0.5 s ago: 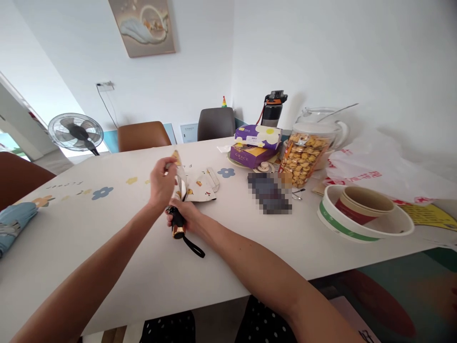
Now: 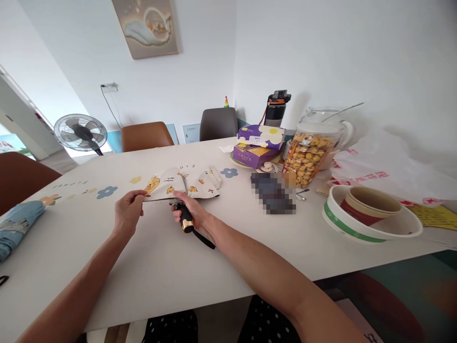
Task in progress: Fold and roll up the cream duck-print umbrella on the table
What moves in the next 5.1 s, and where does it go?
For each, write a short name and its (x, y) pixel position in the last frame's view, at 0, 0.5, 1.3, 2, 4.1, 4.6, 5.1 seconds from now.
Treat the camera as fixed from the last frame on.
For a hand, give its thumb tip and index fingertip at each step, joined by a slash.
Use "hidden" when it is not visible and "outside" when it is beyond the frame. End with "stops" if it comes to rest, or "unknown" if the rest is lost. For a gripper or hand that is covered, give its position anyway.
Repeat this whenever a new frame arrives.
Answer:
cream duck-print umbrella: (183, 188) (176, 187) (172, 191) (175, 194) (176, 188) (187, 190) (172, 193)
left hand: (143, 199)/(147, 194) (151, 206)/(155, 203) (167, 178)/(170, 178) (170, 185)/(174, 191) (199, 178)/(207, 174) (179, 173)/(188, 169) (139, 212)/(142, 201)
right hand: (175, 191)/(175, 200) (168, 197)/(178, 207) (163, 214)/(169, 217) (161, 210)/(166, 212) (172, 197)/(176, 202) (167, 202)/(172, 206) (164, 205)/(168, 210)

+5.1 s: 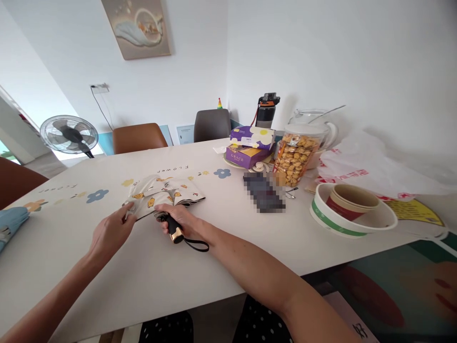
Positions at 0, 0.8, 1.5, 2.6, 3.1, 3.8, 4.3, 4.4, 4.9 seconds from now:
cream duck-print umbrella: (164, 194) (163, 194) (161, 195) (150, 202) (143, 196) (164, 177) (174, 169) (175, 170) (167, 168)
right hand: (156, 207)/(160, 212) (156, 207)/(163, 212) (151, 218)/(157, 217) (140, 224)/(148, 223) (135, 218)/(143, 217) (152, 188)/(154, 193) (162, 183)/(165, 186) stops

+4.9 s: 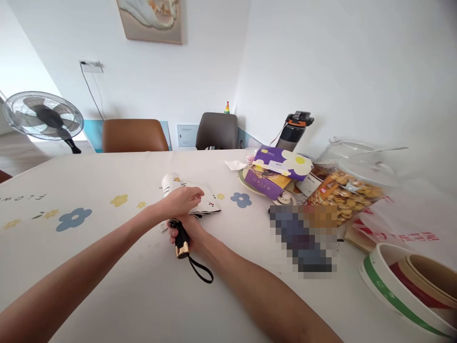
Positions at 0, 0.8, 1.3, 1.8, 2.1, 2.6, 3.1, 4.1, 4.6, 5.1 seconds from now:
cream duck-print umbrella: (177, 195) (190, 201) (173, 197) (172, 199) (169, 195) (164, 197) (165, 200) (150, 212) (152, 221) (137, 235)
left hand: (199, 200)/(204, 198) (190, 178)/(198, 179) (143, 207)/(149, 203) (146, 218)/(150, 220) (140, 211)/(145, 207) (144, 198)/(146, 209) (150, 209)/(149, 218) (146, 196)/(149, 197) (154, 205)/(157, 205) (130, 259)/(139, 213)
right hand: (171, 215)/(171, 217) (169, 214)/(171, 218) (173, 205)/(169, 216) (185, 198)/(172, 222) (170, 209)/(167, 229) (166, 214)/(162, 227) (171, 207)/(167, 226) (152, 227)/(148, 234) (165, 216)/(162, 203) (121, 272)/(131, 227)

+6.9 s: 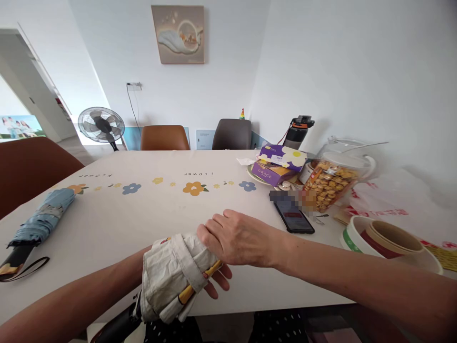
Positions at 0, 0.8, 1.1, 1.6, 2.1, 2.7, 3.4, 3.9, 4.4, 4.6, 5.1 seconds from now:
cream duck-print umbrella: (184, 269) (207, 278) (205, 268) (203, 262) (206, 266) (205, 238) (205, 235) (201, 223) (199, 231) (200, 228) (201, 234)
left hand: (174, 222)/(188, 222) (194, 307)/(196, 299) (187, 292)/(201, 276) (182, 292)/(192, 285) (189, 286)/(193, 276) (192, 256)/(199, 239) (201, 248)/(201, 244) (189, 226)/(188, 228) (193, 243)/(188, 236) (192, 243)/(189, 233) (186, 233)/(188, 236)
right hand: (212, 235)/(202, 230) (229, 284)/(223, 259) (223, 257)/(218, 249) (216, 243)/(211, 236) (218, 263)/(214, 251) (219, 226)/(213, 224) (217, 224)/(211, 220) (208, 237)/(209, 223) (212, 224)/(205, 223) (214, 223)/(205, 220) (211, 246)/(210, 233)

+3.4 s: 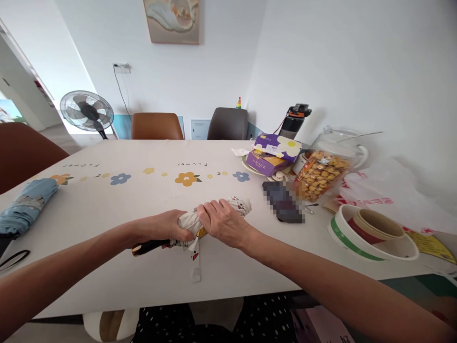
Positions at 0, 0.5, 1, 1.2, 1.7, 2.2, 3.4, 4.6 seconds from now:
cream duck-print umbrella: (196, 224) (193, 212) (191, 220) (191, 217) (192, 223) (192, 228) (201, 252) (198, 258)
left hand: (192, 237)/(192, 233) (180, 215)/(179, 217) (184, 232)/(179, 225) (183, 232)/(180, 222) (177, 223)/(179, 225) (177, 237)/(179, 230) (180, 238)/(187, 235) (180, 237)/(189, 242)
right hand: (208, 213)/(202, 209) (199, 226)/(201, 212) (204, 213)/(197, 212) (205, 212)/(197, 209) (202, 235)/(201, 222) (207, 224)/(201, 224) (190, 227)/(196, 233) (190, 236)/(186, 263)

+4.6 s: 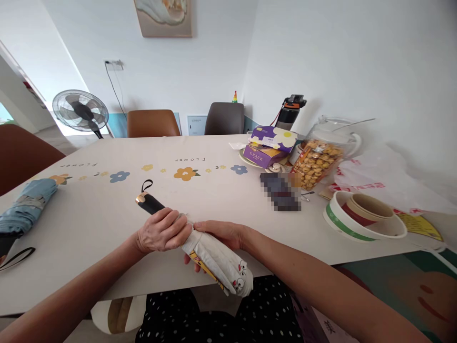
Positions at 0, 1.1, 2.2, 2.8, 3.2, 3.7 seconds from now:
cream duck-print umbrella: (200, 246) (192, 223) (183, 187) (190, 183) (197, 183) (187, 184)
left hand: (181, 228)/(191, 231) (181, 239)/(180, 232) (179, 210)/(172, 213) (182, 211)/(177, 205) (173, 204)/(171, 189) (171, 205)/(166, 195)
right hand: (191, 226)/(188, 251) (191, 235)/(188, 216) (191, 183)/(189, 190) (196, 188)/(190, 187) (198, 189)/(195, 188) (195, 191)/(192, 193)

